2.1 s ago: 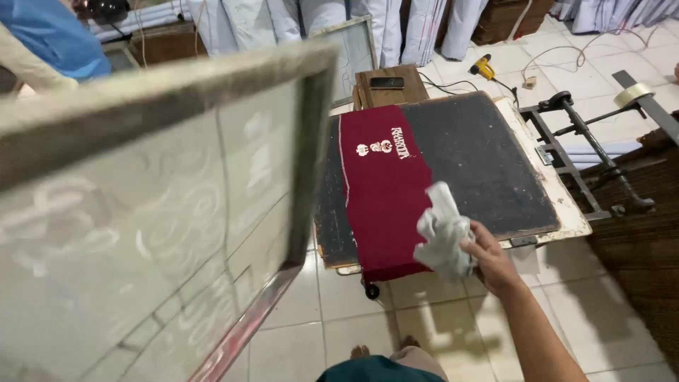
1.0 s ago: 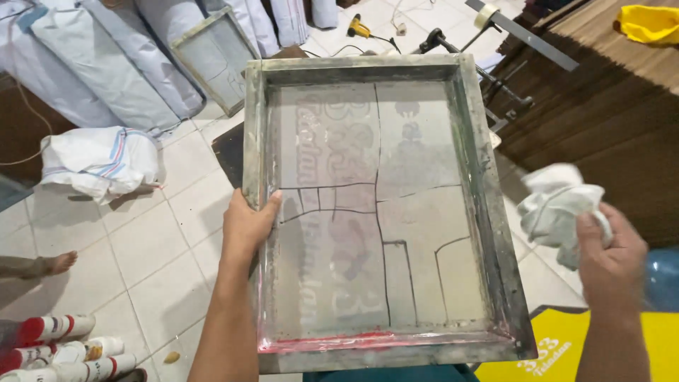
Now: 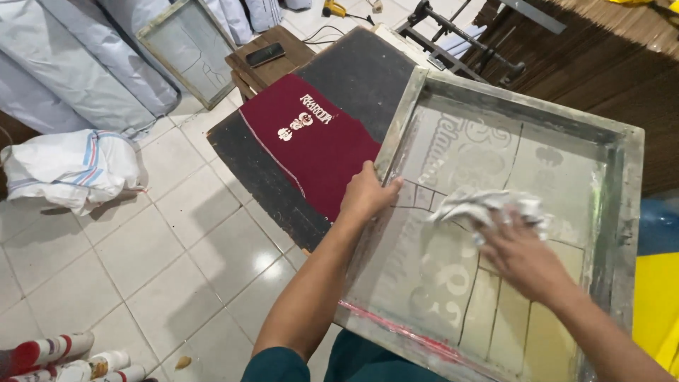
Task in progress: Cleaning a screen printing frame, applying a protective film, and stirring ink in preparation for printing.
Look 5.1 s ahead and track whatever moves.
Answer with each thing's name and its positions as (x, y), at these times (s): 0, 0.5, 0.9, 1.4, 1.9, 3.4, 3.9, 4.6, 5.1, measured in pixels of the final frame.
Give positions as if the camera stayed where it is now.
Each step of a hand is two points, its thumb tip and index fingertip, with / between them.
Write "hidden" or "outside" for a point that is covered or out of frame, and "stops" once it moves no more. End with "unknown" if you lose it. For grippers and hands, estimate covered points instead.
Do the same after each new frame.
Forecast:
wooden screen printing frame: (493, 233) (492, 234) (461, 223) (453, 221) (448, 221) (447, 219) (430, 216) (425, 220) (464, 218)
white cleaning rag: (490, 212) (512, 205) (457, 247) (509, 178) (488, 203) (535, 184) (423, 270) (504, 223) (519, 163)
left hand: (400, 181)/(376, 177) (403, 176)/(374, 170) (375, 178)/(348, 171) (365, 180)/(335, 173) (364, 177)/(335, 171) (361, 176)/(330, 169) (344, 184)/(314, 178) (335, 191)/(309, 187) (366, 187)/(343, 185)
right hand: (478, 251)/(472, 218) (488, 248)/(486, 216) (483, 279)/(462, 260) (495, 237)/(487, 205) (507, 248)/(485, 230) (498, 211)/(493, 179) (475, 287)/(451, 287) (503, 279)/(477, 257) (528, 214)/(495, 195)

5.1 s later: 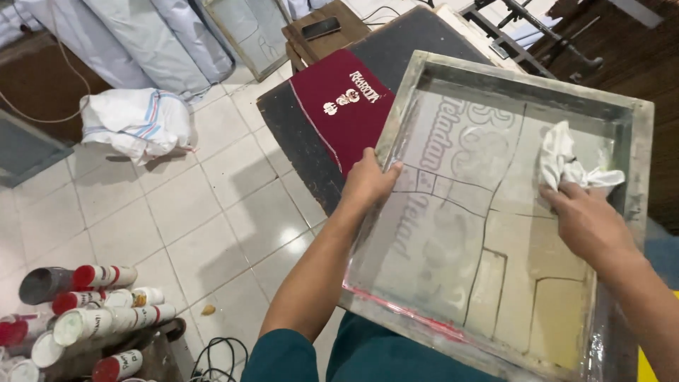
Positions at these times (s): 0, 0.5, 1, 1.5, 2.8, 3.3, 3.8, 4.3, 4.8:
wooden screen printing frame: (496, 212) (478, 206) (462, 201) (453, 211) (454, 199) (457, 204) (448, 203) (450, 199) (477, 176)
white cleaning rag: (571, 164) (469, 180) (512, 185) (513, 198) (467, 242) (456, 232) (483, 284) (451, 226) (431, 189)
left hand: (398, 166)/(375, 162) (381, 168)/(356, 163) (370, 169)/(342, 166) (369, 165)/(340, 160) (366, 165)/(338, 160) (368, 167)/(339, 164) (364, 171)/(334, 166) (363, 169)/(333, 164) (361, 137)/(328, 130)
right hand: (571, 220)/(536, 196) (481, 207)/(470, 190) (534, 233)/(516, 216) (539, 245)/(528, 231) (482, 272)/(474, 258) (494, 261)/(478, 244) (520, 318)/(503, 299) (575, 273)/(586, 246) (559, 255)/(562, 230)

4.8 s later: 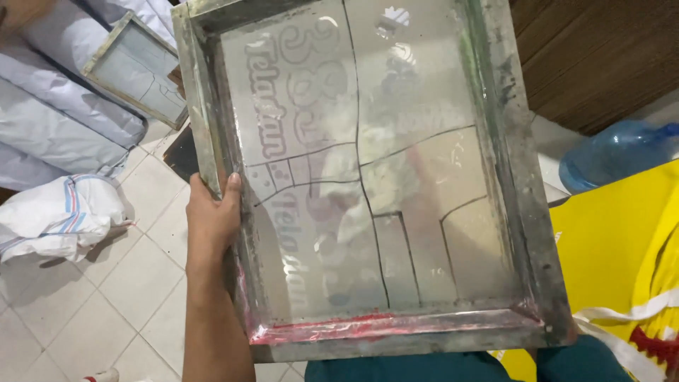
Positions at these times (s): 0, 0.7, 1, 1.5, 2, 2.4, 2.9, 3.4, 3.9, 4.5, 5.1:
wooden screen printing frame: (366, 164) (364, 171) (328, 175) (277, 224) (296, 228) (327, 113) (384, 51) (396, 39) (392, 34) (389, 50) (386, 41)
white cleaning rag: (369, 175) (416, 138) (383, 210) (464, 143) (451, 40) (446, 33) (446, 33) hidden hidden hidden hidden
left hand: (236, 172)/(209, 174) (242, 181)/(218, 183) (215, 208)/(200, 215) (208, 302)/(206, 320) (248, 309)/(248, 331) (261, 184)/(257, 203) (336, 104)/(320, 107) (368, 101)/(349, 111) (370, 84)/(347, 88) (381, 36)/(367, 38) (369, 45)/(367, 47)
right hand: (485, 198)/(480, 175) (476, 183)/(459, 168) (493, 167)/(467, 158) (483, 109)/(467, 107) (431, 23)/(419, 35) (430, 58)/(411, 62) (466, 34)/(461, 16) (472, 7)/outside (467, 16)/(459, 2) (468, 24)/(462, 13) (468, 22)/(460, 12)

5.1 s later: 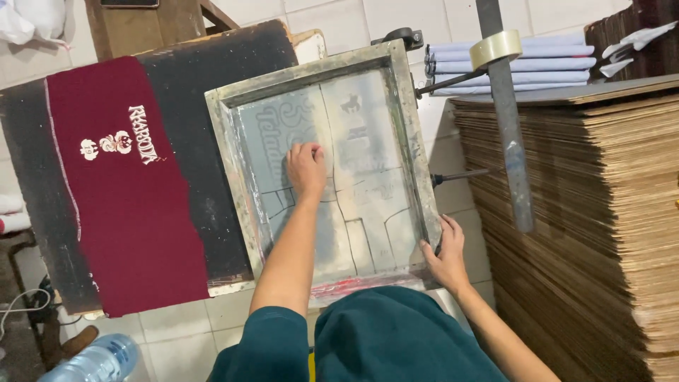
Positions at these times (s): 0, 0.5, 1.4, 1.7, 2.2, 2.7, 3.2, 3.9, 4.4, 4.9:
short piece of clear tape: hidden hidden hidden hidden hidden (355, 173) (384, 200) (424, 250) (461, 281) (308, 262)
left hand: (319, 152)/(316, 152) (326, 156)/(317, 152) (329, 157)/(326, 156) (345, 177)/(342, 179) (342, 178)/(341, 183) (315, 172)/(305, 152) (317, 174)/(307, 153) (437, 268)/(437, 218) (439, 267)/(444, 264) (281, 256)/(278, 257)
right hand: (422, 246)/(436, 220) (422, 246)/(436, 221) (422, 246)/(436, 222) (420, 247)/(436, 222) (353, 178)/(340, 165) (358, 178)/(350, 176) (403, 217)/(396, 215) (472, 262)/(454, 248) (480, 285)/(566, 271) (331, 274)/(334, 271)

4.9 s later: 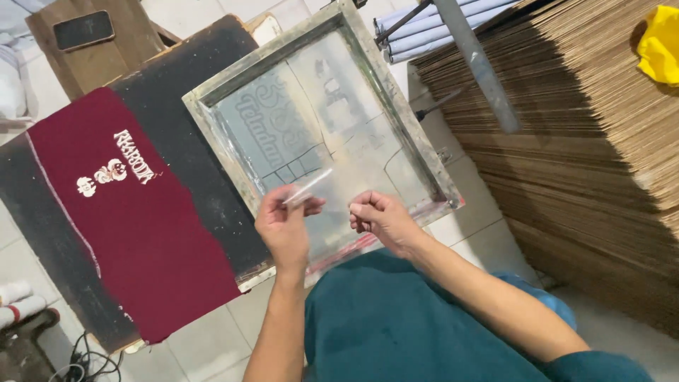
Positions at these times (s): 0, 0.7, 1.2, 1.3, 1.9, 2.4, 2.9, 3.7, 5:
short piece of clear tape: (329, 196) (304, 249) (284, 231) (276, 229) (269, 235) (267, 234) (260, 229) hidden hidden
left hand: (302, 190)/(300, 192) (268, 242)/(268, 241) (258, 208)/(254, 208) (257, 205)/(253, 205) (256, 209)/(250, 213) (252, 209)/(241, 215) (236, 194)/(224, 185) (249, 167)/(245, 155) (300, 90)/(295, 91)
right hand: (353, 206)/(355, 206) (324, 266)/(327, 265) (296, 258)/(304, 261) (288, 258)/(293, 264) (279, 262)/(280, 269) (276, 263)/(278, 284) (275, 264)/(281, 286) (322, 286)/(323, 296) (394, 298)/(396, 299)

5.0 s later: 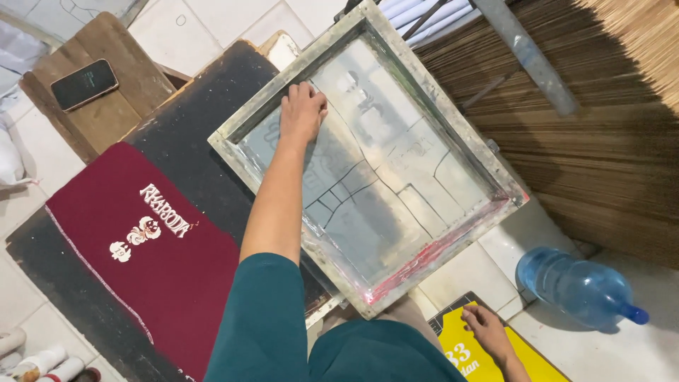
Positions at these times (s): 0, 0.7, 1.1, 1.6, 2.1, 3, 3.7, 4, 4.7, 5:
wooden screen printing frame: (366, 159) (366, 159) (366, 159) (374, 154) (374, 157) (371, 170) (365, 173) (365, 174) (362, 170) (358, 170)
long strip of clear tape: hidden hidden hidden hidden hidden (342, 215) (366, 252) (394, 312) outside outside
left hand: (324, 109)/(320, 111) (320, 124)/(320, 126) (321, 136)/(321, 137) (323, 145)/(320, 150) (324, 174)/(324, 177) (328, 207)/(329, 210) (343, 290)/(339, 293) (358, 352)/(352, 362) outside outside
right hand: (463, 310)/(462, 309) (411, 292)/(423, 248) (414, 270)/(436, 243) (455, 230)/(473, 238) (455, 231)/(471, 238) (467, 237)/(446, 242) (467, 239)/(446, 246) (470, 244)/(445, 254) (467, 238)/(444, 246) (466, 237)/(445, 243)

